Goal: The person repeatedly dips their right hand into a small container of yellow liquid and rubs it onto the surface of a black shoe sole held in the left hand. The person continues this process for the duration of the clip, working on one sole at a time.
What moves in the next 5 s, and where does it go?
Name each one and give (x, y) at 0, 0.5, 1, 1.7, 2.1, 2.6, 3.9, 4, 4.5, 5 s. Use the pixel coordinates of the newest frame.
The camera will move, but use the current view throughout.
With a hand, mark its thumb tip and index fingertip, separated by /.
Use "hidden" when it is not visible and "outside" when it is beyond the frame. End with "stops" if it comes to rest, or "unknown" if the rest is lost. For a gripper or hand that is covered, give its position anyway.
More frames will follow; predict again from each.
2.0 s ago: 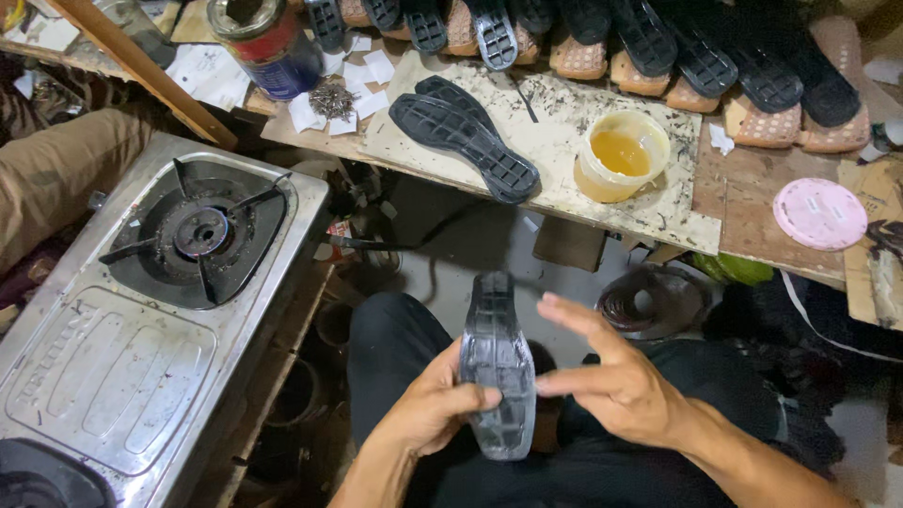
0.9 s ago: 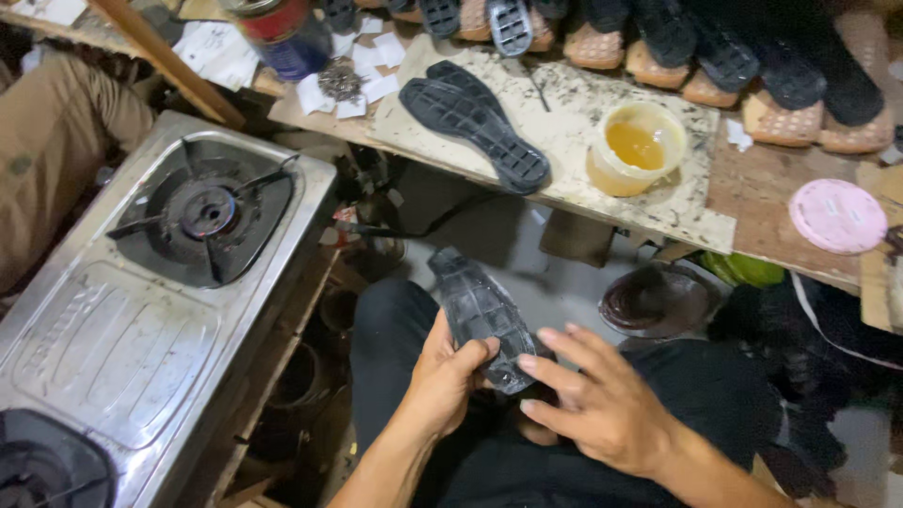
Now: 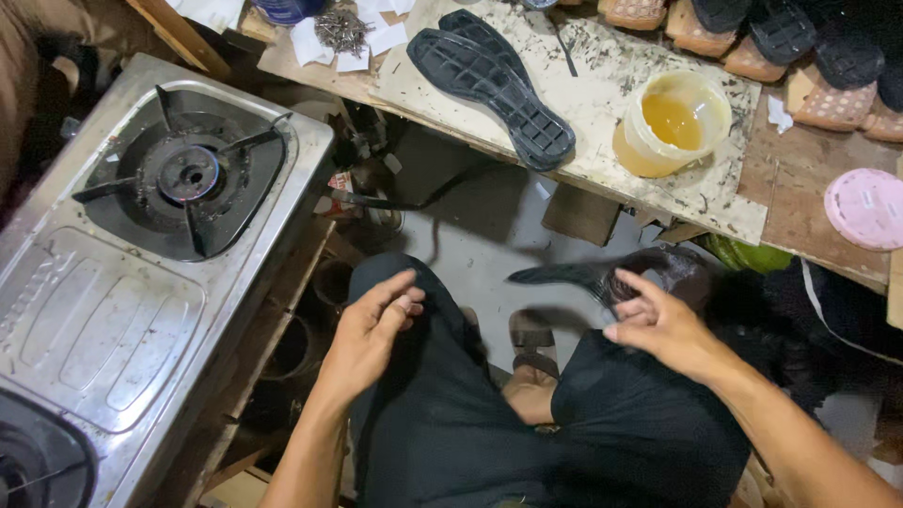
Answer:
black rubber shoe sole: (494, 92) (494, 92) (494, 92) (494, 92) (494, 92) (508, 110) (527, 357) (519, 338) (488, 305) (514, 342)
left hand: (405, 300)/(412, 275) (440, 251)/(417, 274) (429, 210)/(421, 229) (423, 221)/(422, 239) (409, 249)/(398, 276) (410, 271)/(417, 251) (556, 370)/(575, 344) (546, 347)/(558, 319) (490, 303)/(498, 280) (528, 371)/(540, 326)
right hand: (610, 333)/(618, 273) (632, 137)/(664, 117) (616, 73)/(639, 50) (540, 224)/(536, 199) (524, 170)/(513, 136) (523, 170)/(541, 110) (637, 348)/(604, 315) (636, 363)/(597, 344) (584, 387)/(574, 352) (586, 355)/(562, 318)

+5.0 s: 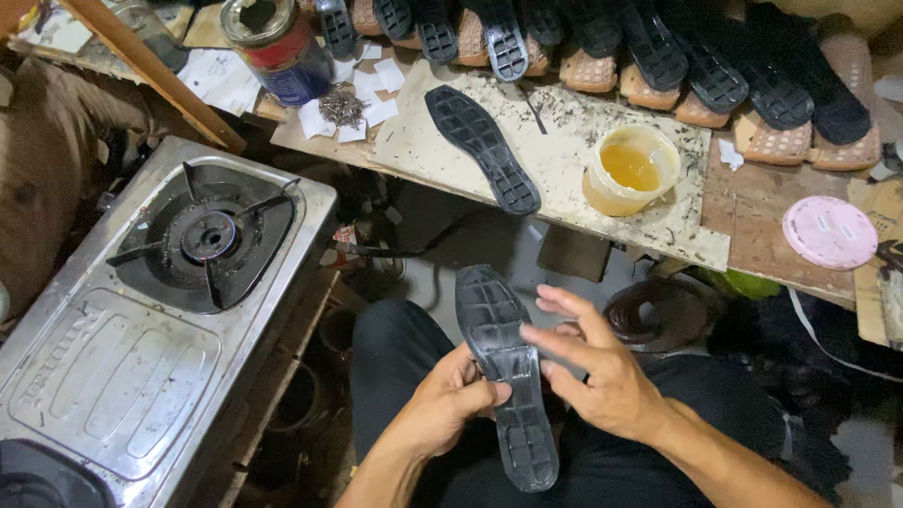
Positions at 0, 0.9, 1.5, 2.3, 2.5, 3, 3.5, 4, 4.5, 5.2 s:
black rubber shoe sole: (506, 374) (499, 366) (485, 340) (473, 363) (533, 415) (502, 381) (502, 384) (525, 394) (502, 368) (497, 373)
left hand: (503, 389)/(514, 349) (508, 398)/(519, 348) (483, 349)/(489, 306) (482, 404)/(487, 370) (421, 392)/(478, 362) (497, 407)/(498, 362) (492, 402)/(497, 347) (524, 417)/(536, 363) (497, 377)/(500, 336) (490, 391)/(497, 343)
right hand: (556, 373)/(530, 340) (636, 227)/(647, 187) (561, 378)/(526, 362) (579, 349)/(582, 263) (591, 339)/(586, 246) (590, 210)/(611, 158) (601, 290)/(588, 270) (589, 338)/(556, 311) (555, 401)/(541, 374) (558, 392)/(531, 388)

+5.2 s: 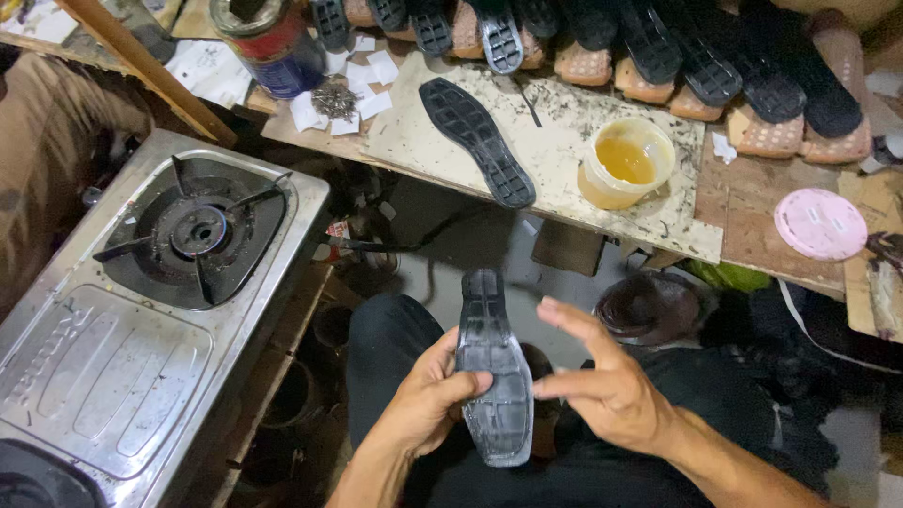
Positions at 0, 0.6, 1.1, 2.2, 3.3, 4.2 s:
black rubber shoe sole: (492, 367) (503, 340) (483, 314) (508, 440) hidden hidden
left hand: (487, 382)/(494, 335) (506, 374)/(506, 311) (502, 347)/(485, 298) (447, 478)/(488, 440) (405, 246)/(408, 238) (406, 237)/(407, 230)
right hand: (556, 383)/(529, 379) (566, 365)/(532, 348) (557, 388)/(521, 383) (616, 455)/(564, 380) (575, 124)/(594, 116) (501, 171)/(515, 161)

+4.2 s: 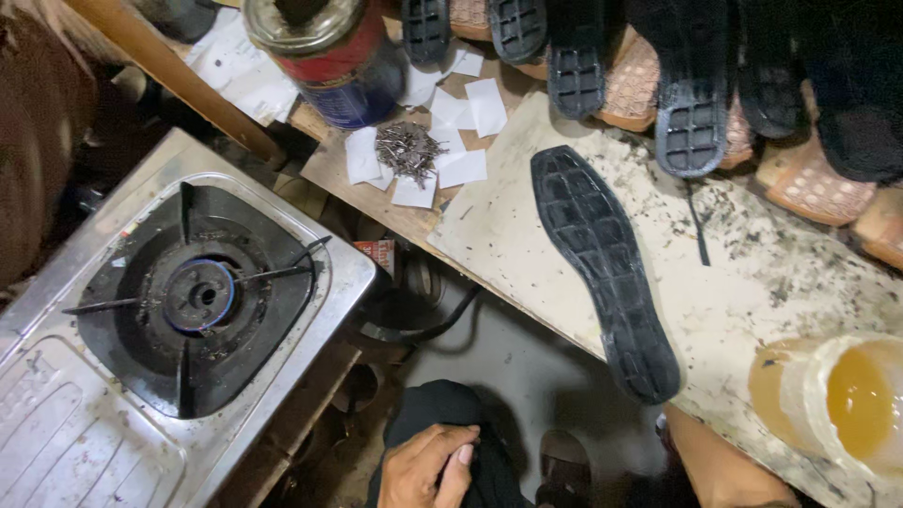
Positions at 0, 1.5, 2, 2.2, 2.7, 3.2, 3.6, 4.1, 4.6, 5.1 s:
left hand: (466, 449)/(470, 435) outside outside outside outside outside outside outside outside outside
right hand: (618, 295)/(640, 279) outside outside outside outside outside outside outside outside outside

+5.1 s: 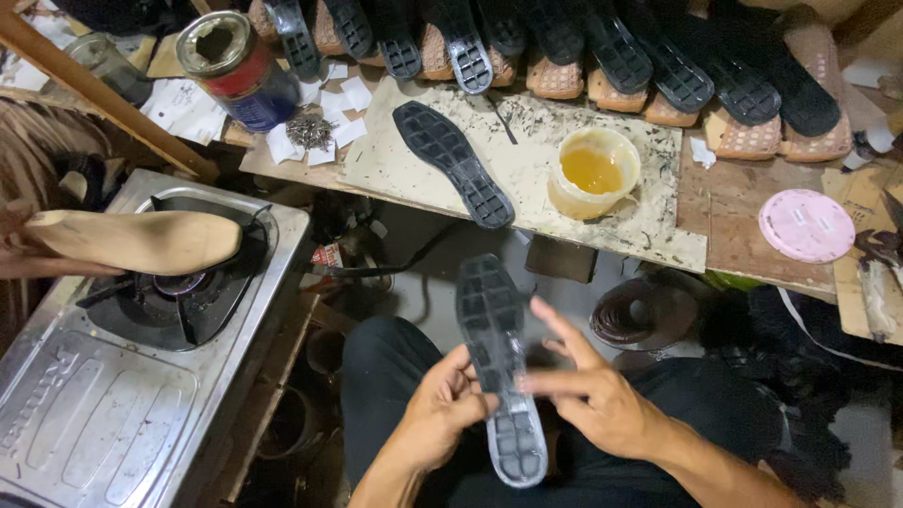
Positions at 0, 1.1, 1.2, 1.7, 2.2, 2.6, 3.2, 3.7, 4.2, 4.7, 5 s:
black rubber shoe sole: (501, 370) (465, 376) (456, 415) (485, 405) (486, 411) (472, 384) (459, 388) (457, 377) (446, 363) (493, 493) (467, 474)
left hand: (495, 404)/(508, 349) (475, 425)/(488, 390) (436, 432)/(467, 406) (487, 434)/(494, 369) (482, 434)/(499, 369) (473, 392)/(480, 350) (458, 413)/(468, 357) (464, 413)/(461, 346) (465, 391)/(450, 337) outside/(505, 499) (409, 479)/(445, 443)
right hand: (555, 397)/(518, 384) (556, 382)/(559, 297) (566, 376)/(564, 286) (553, 242)/(569, 204) (537, 357)/(502, 323) (535, 413)/(514, 380) (530, 408)/(503, 412) (530, 410)/(498, 405) (518, 431)/(486, 433) (563, 457)/(496, 391) (569, 467)/(521, 391)

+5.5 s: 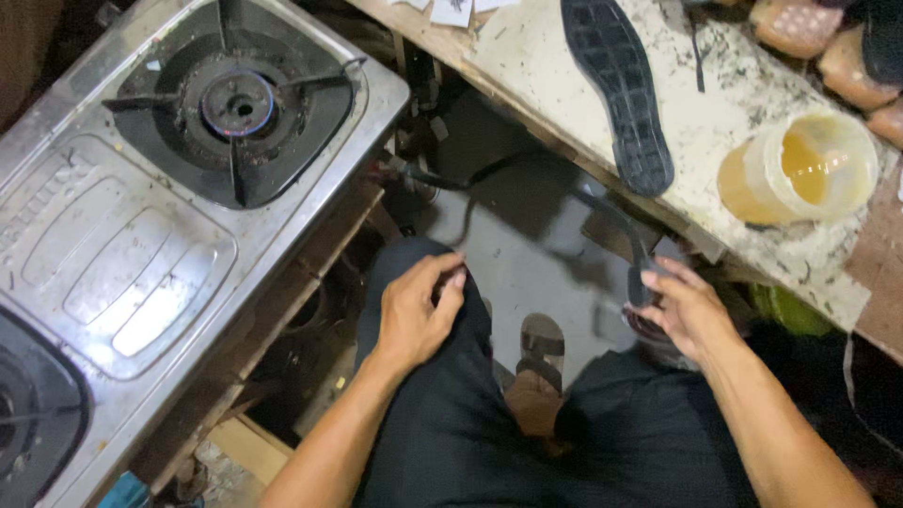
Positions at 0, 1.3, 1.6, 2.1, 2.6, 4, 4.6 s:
black rubber shoe sole: (621, 85) (621, 85) (620, 74) (495, 287) (536, 369) (561, 342) (564, 369)
left hand: (458, 281)/(458, 262) (463, 198)/(469, 184) (491, 230)/(495, 216) (542, 299)/(551, 293) (600, 443)/(610, 406) (637, 392)/(655, 373) (643, 457)/(654, 422)
right hand: (643, 259)/(645, 237) (537, 190)/(532, 157) (633, 122)/(653, 57) (750, 425)/(764, 362) outside outside/(738, 456) (877, 295)/outside

